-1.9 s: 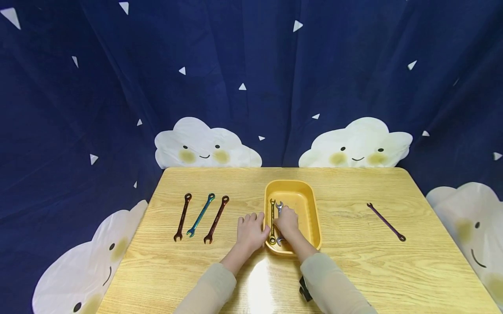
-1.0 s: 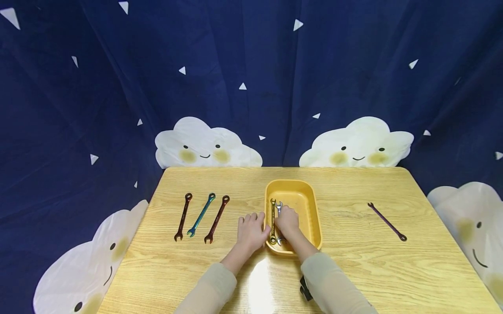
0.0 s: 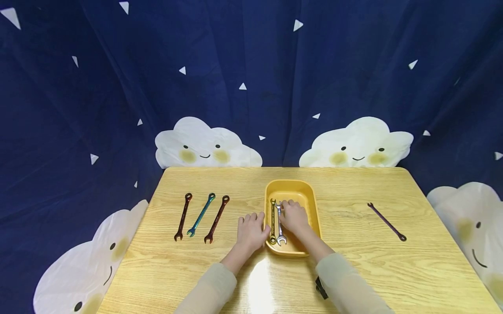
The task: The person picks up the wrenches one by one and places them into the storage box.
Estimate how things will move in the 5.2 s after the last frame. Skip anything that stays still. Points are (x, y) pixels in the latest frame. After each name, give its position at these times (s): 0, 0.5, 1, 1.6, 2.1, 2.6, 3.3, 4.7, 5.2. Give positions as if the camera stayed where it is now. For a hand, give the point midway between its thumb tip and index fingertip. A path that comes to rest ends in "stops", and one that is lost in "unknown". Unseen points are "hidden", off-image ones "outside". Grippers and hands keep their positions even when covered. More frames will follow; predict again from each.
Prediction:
right hand: (284, 211) (293, 206) (303, 201) (314, 198) (325, 198) (337, 198) (350, 199) (374, 207) (377, 210)

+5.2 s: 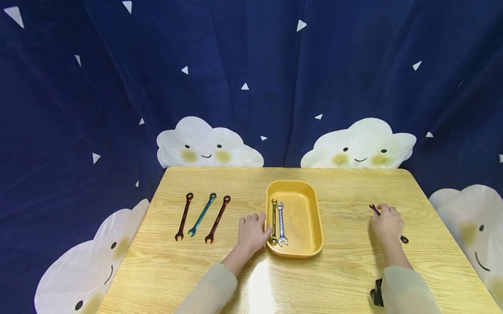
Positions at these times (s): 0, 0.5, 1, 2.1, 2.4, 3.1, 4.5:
right hand: (379, 212) (385, 215) (387, 216) (386, 219) (386, 221) (386, 224) (379, 222)

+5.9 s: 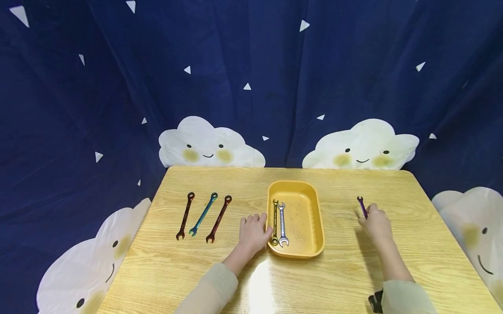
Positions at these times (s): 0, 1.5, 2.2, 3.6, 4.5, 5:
purple wrench: (368, 218) (342, 208) (330, 205) (309, 204) (300, 208) (296, 210)
right hand: (367, 217) (341, 207) (330, 205) (309, 203) (301, 209) (298, 211)

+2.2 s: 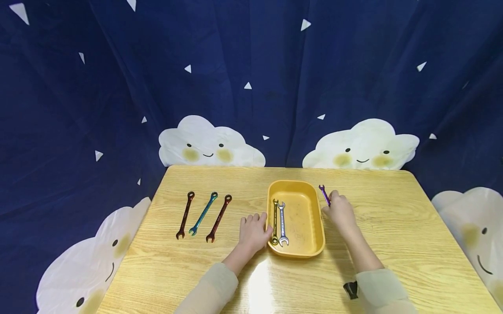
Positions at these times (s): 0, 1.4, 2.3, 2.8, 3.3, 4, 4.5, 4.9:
purple wrench: (330, 205) (309, 204) (301, 208) (296, 210) (294, 212) (292, 215) (290, 217) (289, 218)
right hand: (330, 205) (310, 203) (301, 209) (298, 211) (296, 213) (294, 214) stops

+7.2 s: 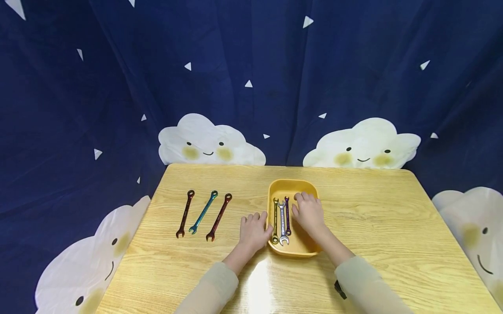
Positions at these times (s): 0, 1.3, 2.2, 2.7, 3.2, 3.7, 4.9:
left hand: (271, 220) (271, 221) (270, 219) (267, 214) (248, 209) (235, 207) (224, 211)
right hand: (297, 202) (321, 214) stops

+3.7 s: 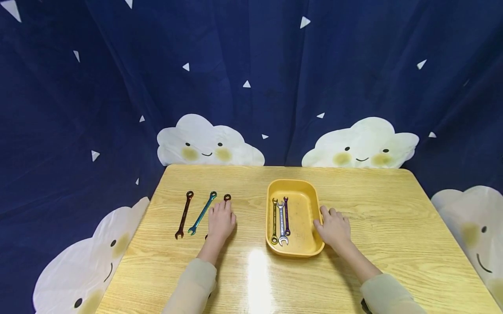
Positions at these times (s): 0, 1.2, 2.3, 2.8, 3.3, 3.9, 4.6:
dark red wrench: (219, 217) (219, 218) (219, 217) (218, 217) (219, 219) (222, 220) (231, 215)
left hand: (234, 208) (223, 211) (224, 211) (224, 212) (225, 214) (228, 215) (236, 210)

